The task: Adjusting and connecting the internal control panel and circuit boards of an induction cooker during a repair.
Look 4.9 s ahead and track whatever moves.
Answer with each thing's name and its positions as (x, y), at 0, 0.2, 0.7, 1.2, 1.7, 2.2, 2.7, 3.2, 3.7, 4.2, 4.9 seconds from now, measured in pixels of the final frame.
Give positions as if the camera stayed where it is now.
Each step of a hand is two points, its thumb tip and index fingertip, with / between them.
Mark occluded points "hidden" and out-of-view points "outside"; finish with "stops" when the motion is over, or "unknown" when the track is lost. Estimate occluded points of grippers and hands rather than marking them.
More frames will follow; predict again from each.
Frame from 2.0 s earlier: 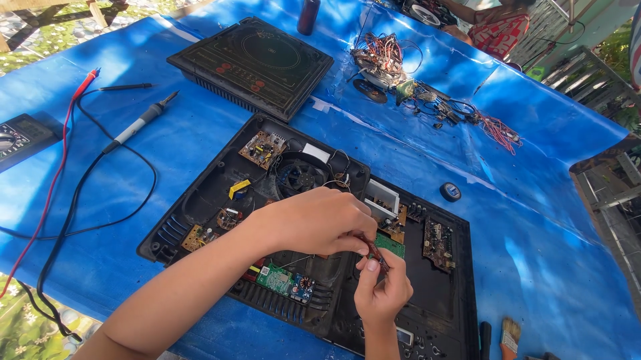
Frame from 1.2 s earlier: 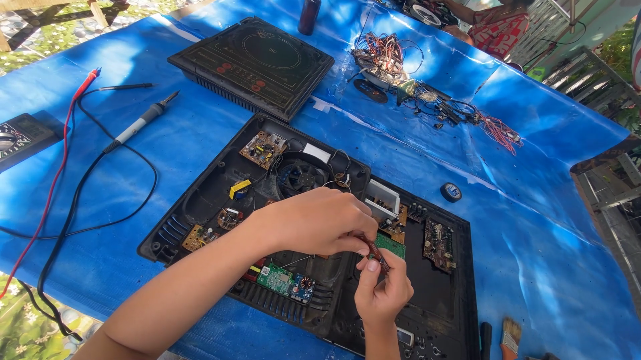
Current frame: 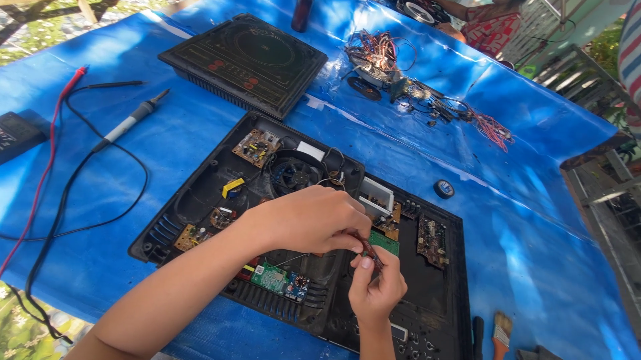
small brown circuit board: (370, 251) (368, 251) (367, 251) (366, 251) (367, 251) (368, 253) (368, 251) (370, 251) (367, 246) (372, 243) (364, 238)
left hand: (360, 247)/(353, 247) (360, 249)/(353, 249) (358, 249)/(353, 248) (356, 248)/(350, 249) (358, 248)/(353, 248) (358, 248)/(346, 248) (357, 241)/(359, 242) (360, 241)/(359, 243) (364, 234)/(362, 234) (358, 239)/(355, 237) (356, 230)/(362, 229)
right hand: (366, 260)/(367, 248) (365, 261)/(365, 249) (362, 260)/(365, 249) (363, 259)/(365, 250) (363, 259)/(365, 249) (363, 260)/(365, 250) (367, 256)/(362, 253) (370, 255)/(364, 252) (362, 254)/(364, 246) (369, 249)/(372, 240) (353, 245)/(373, 236)

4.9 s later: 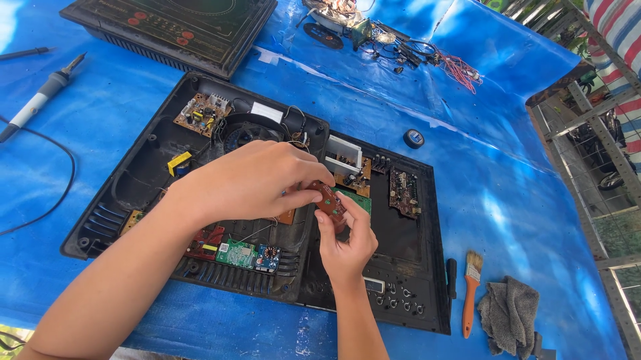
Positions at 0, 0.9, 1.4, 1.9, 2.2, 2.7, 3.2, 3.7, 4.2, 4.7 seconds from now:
left hand: (316, 196)/(323, 194) (316, 196)/(321, 195) (318, 194)/(321, 194) (318, 195)/(321, 195) (318, 196)/(321, 195) (315, 195)/(320, 194) (316, 194)/(320, 193) (317, 184)/(319, 189) (307, 185)/(310, 196) (312, 204)/(317, 201)
right hand: (320, 211)/(339, 198) (306, 214)/(330, 207) (307, 219)/(330, 206) (307, 219)/(331, 207) (306, 219)/(330, 206) (304, 215)/(328, 210) (304, 215)/(328, 208) (314, 210)/(334, 200) (329, 210)/(354, 197) (332, 211)/(356, 197)

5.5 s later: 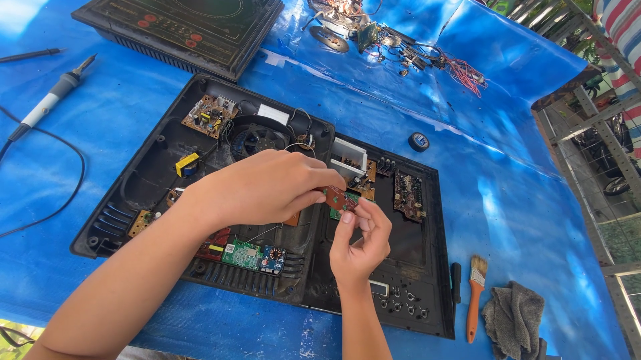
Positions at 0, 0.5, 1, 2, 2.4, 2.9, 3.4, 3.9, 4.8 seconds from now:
left hand: (322, 195)/(336, 192) (322, 196)/(331, 199) (323, 192)/(332, 197) (320, 194)/(326, 200) (318, 193)/(326, 196) (319, 198)/(327, 202) (320, 194)/(334, 199) (318, 192)/(328, 202) (320, 195)/(335, 198)

